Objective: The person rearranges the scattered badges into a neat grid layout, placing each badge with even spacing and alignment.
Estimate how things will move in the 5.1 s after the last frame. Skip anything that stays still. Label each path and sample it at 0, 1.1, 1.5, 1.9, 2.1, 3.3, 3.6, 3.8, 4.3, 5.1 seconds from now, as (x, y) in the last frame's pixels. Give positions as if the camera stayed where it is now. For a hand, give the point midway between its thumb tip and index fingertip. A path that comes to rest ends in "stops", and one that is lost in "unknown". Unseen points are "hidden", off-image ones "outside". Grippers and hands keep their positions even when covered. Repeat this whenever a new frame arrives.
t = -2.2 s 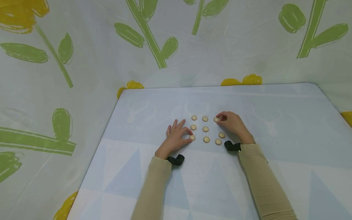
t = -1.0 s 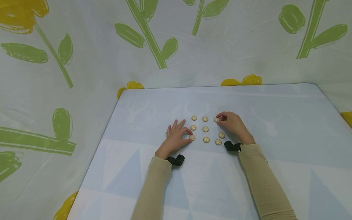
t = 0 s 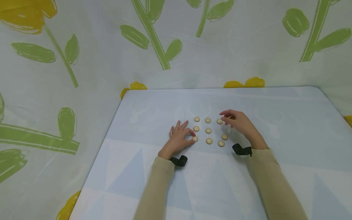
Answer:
right hand: (220, 116) (226, 135) (225, 136) (225, 138) (225, 138) (227, 137) (226, 136) (226, 136) (223, 135) (221, 133)

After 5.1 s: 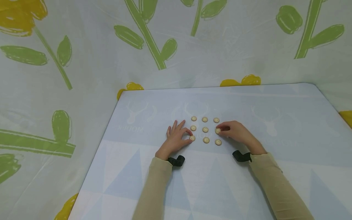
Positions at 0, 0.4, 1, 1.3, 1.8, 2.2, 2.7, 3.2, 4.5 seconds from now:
right hand: (217, 131) (217, 131) (216, 132) (217, 131) (217, 131) (217, 131) (218, 131) (218, 131) (221, 139)

